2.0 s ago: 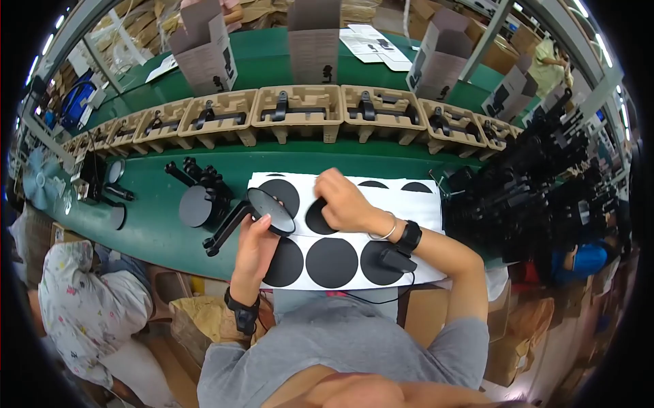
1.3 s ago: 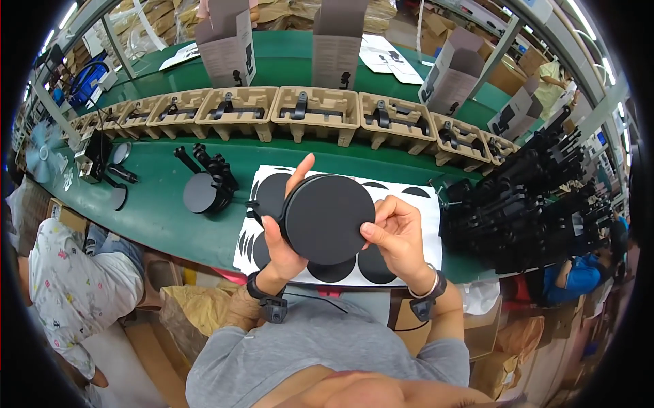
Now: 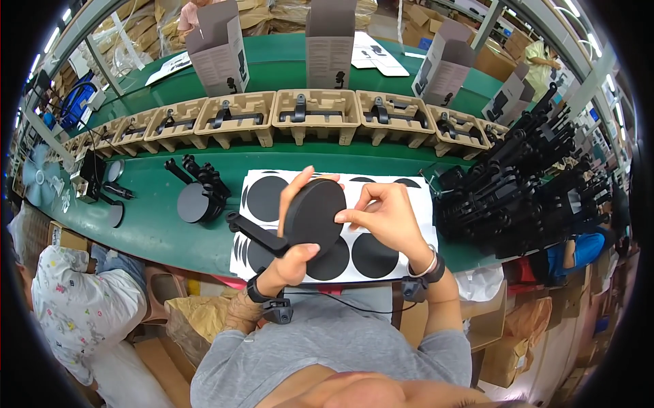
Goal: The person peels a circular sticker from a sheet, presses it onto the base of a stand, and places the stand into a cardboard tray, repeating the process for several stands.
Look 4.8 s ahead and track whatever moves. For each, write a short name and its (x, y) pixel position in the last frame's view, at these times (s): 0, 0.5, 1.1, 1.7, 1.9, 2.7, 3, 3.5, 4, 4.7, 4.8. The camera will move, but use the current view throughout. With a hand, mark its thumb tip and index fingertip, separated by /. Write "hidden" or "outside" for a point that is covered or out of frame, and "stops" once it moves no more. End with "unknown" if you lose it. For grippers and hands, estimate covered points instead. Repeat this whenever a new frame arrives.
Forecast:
black round-base stand: (307, 219) (295, 201) (374, 103) hidden hidden hidden hidden hidden hidden hidden hidden
black round-base stand: (195, 202) (195, 202) (195, 202) (195, 202) (195, 202) (195, 202) (405, 190) (567, 208) hidden hidden hidden
black circular sticker: (317, 217) (310, 194) (377, 106) hidden hidden hidden hidden hidden hidden hidden hidden
black circular sticker: (266, 198) (266, 198) (266, 198) (266, 198) (326, 182) (500, 198) (541, 208) hidden hidden hidden hidden
left hand: (318, 249)/(305, 163) (296, 225)/(296, 160) (283, 199)/(277, 180) (303, 205)/(279, 151) (327, 202)/(292, 152) (438, 197)/(425, 171) (428, 206)/(408, 185) (627, 225)/(614, 183) unknown
right hand: (340, 217)/(358, 212) (339, 216)/(335, 200) (379, 95)/(384, 89) (317, 153)/(299, 144) (323, 175)/(309, 165) (489, 199)/(491, 192) (529, 202)/(531, 200) (613, 208)/(614, 206) unknown

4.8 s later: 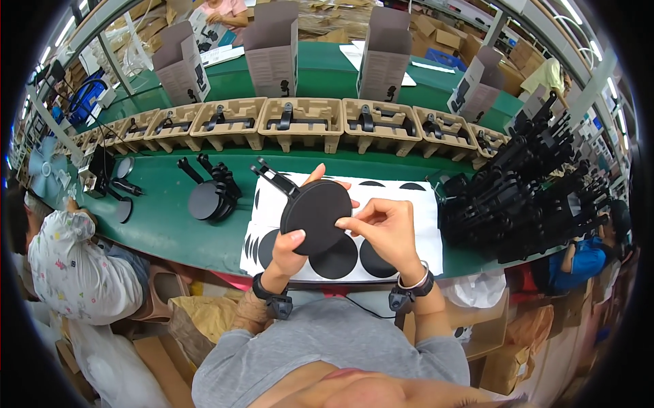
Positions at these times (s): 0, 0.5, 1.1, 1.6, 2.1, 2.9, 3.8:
black round-base stand: (312, 214) (362, 173) (387, 174) (410, 167) (434, 168) (462, 150) (392, 121)
black circular sticker: (317, 217) (419, 136) (455, 147) (458, 147) (471, 152) (471, 154) hidden
left hand: (306, 232)/(320, 165) (355, 160)/(383, 142) (402, 154)/(414, 146) (420, 158)/(425, 149) (443, 169)/(441, 165) (437, 199)/(432, 189) (352, 177)/(346, 160)
right hand: (342, 222)/(361, 223) (391, 169)/(399, 171) (440, 160)/(434, 154) (438, 169)/(439, 165) (452, 162)/(449, 158) (453, 140)/(454, 137) (382, 132)/(384, 127)

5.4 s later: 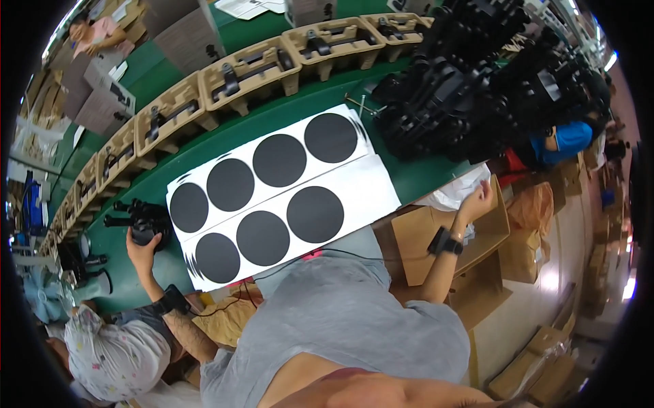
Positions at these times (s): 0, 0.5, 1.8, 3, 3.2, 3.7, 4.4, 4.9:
black round-base stand: (143, 231) (169, 259) (169, 274) (142, 275) (151, 252) (230, 56) (244, 68) (163, 107)
black round-base stand: hidden hidden (116, 261) (116, 261) (116, 261) (116, 261) (138, 219) (139, 286)
black circular sticker: (315, 214) (335, 207) (287, 177) (257, 173) (264, 158) (266, 46) hidden hidden
black circular sticker: (263, 238) (263, 238) (263, 238) (263, 238) (263, 238) (263, 238) (263, 238) (231, 263)
left hand: (157, 233)/(131, 223) (177, 281)/(156, 236) (155, 247)/(222, 161) (175, 245)/(189, 171) (197, 215)/(184, 166) (133, 244)/(133, 213) (160, 227)/(132, 205) (176, 296)/(148, 240)
right hand: (479, 187)/(481, 182) (323, 204)/(297, 197) (280, 216)/(288, 206) (237, 261)/(228, 205) (237, 230)/(226, 187) (251, 46)/(257, 32) (248, 92)/(265, 63) (252, 239)/(229, 232)

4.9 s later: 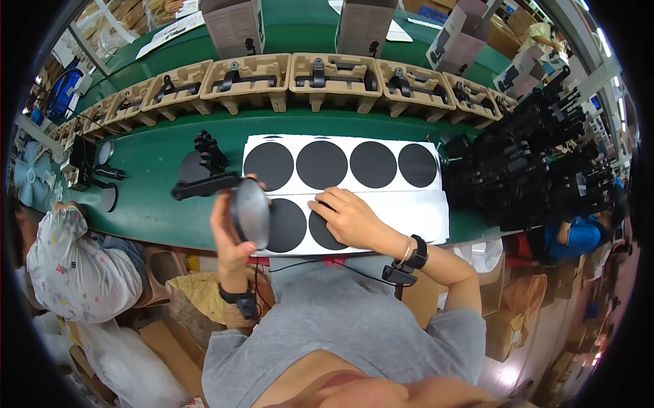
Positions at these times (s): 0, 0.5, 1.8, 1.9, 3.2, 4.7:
black round-base stand: (245, 210) (250, 204) (253, 201) (252, 201) (289, 67) (227, 68)
black circular sticker: (327, 228) (381, 195) (284, 197) (283, 197) hidden hidden
black circular sticker: (284, 225) (284, 225) (284, 225) (284, 225) (284, 225) (260, 225)
left hand: (254, 242)/(234, 178) (261, 217)/(245, 175) (261, 224)/(291, 130) (261, 224)/(289, 131) (198, 233)/(189, 208) (229, 251)/(208, 212)
right hand: (331, 220)/(315, 206) (375, 191)/(388, 187) (328, 197)/(338, 195) (325, 195)/(337, 195) (289, 65)/(300, 65) (265, 226)/(258, 221)

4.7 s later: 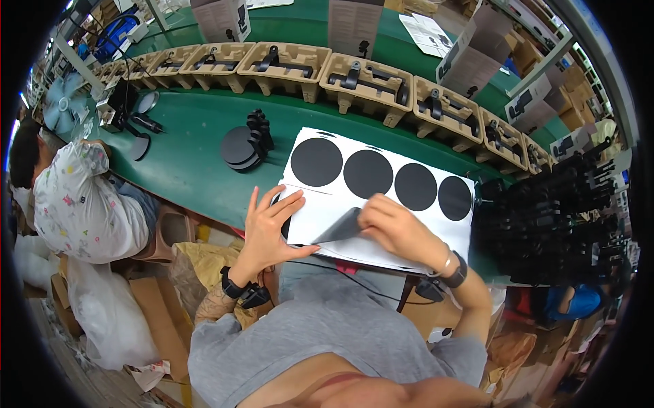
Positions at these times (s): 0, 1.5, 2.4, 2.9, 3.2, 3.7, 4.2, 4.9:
black round-base stand: (239, 146) (260, 158) (334, 172) (329, 169) (322, 150) (351, 64) (354, 82) (330, 68)
black circular sticker: (340, 226) (404, 185) (339, 172) (331, 167) (323, 147) (353, 65) hidden hidden
white sticker backing sheet: (363, 240) (363, 240) (363, 240) (363, 240) (363, 240) (363, 240) (363, 240) (342, 229)
left hand: (313, 245)/(301, 203) (198, 146)/(248, 98) (287, 157)/(335, 113) (306, 179)/(331, 114) (297, 144)/(323, 102) (319, 131)/(340, 123) (315, 143)/(327, 136) (287, 133)/(300, 128)
right hand: (367, 231)/(368, 226) (419, 212)/(434, 210) (371, 194)/(380, 190) (359, 184)/(373, 182) (342, 187)/(358, 158) (371, 68)/(378, 51) (346, 81)/(355, 81) (352, 298)/(355, 255)

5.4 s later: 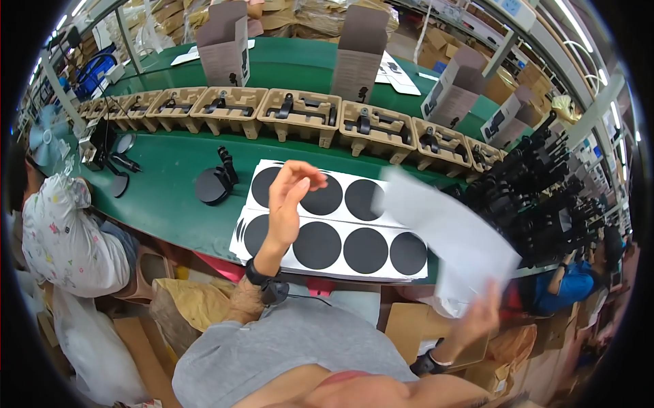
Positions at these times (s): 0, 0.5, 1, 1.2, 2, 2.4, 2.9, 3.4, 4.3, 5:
black round-base stand: (213, 185) (213, 185) (213, 185) (213, 185) (213, 185) (213, 185) (213, 185) (202, 171) (282, 196) (282, 200)
black circular sticker: (408, 253) (408, 253) (408, 253) (408, 253) (408, 253) (382, 246) (416, 261) (431, 249) (267, 187) (258, 185)
white sticker backing sheet: (450, 237) (473, 311) (460, 296) (463, 302) (444, 287) stops
left hand: (306, 181)/(317, 173) (259, 229)/(264, 208) (267, 235)/(272, 216) (283, 233)/(289, 213) (286, 229)/(290, 209) (287, 231)/(292, 212) (279, 227)/(284, 208) (203, 192)/(197, 157) (233, 175)/(293, 155) (261, 212)/(296, 158)
right hand: (469, 302)/(487, 282) (451, 311)/(450, 314) (427, 284)/(434, 285) (432, 282)/(437, 282) (458, 308)/(462, 305) (373, 249)/(371, 236) (433, 265)/(441, 264) (449, 265)/(457, 266) (315, 210)/(325, 210) (309, 202)/(321, 209)

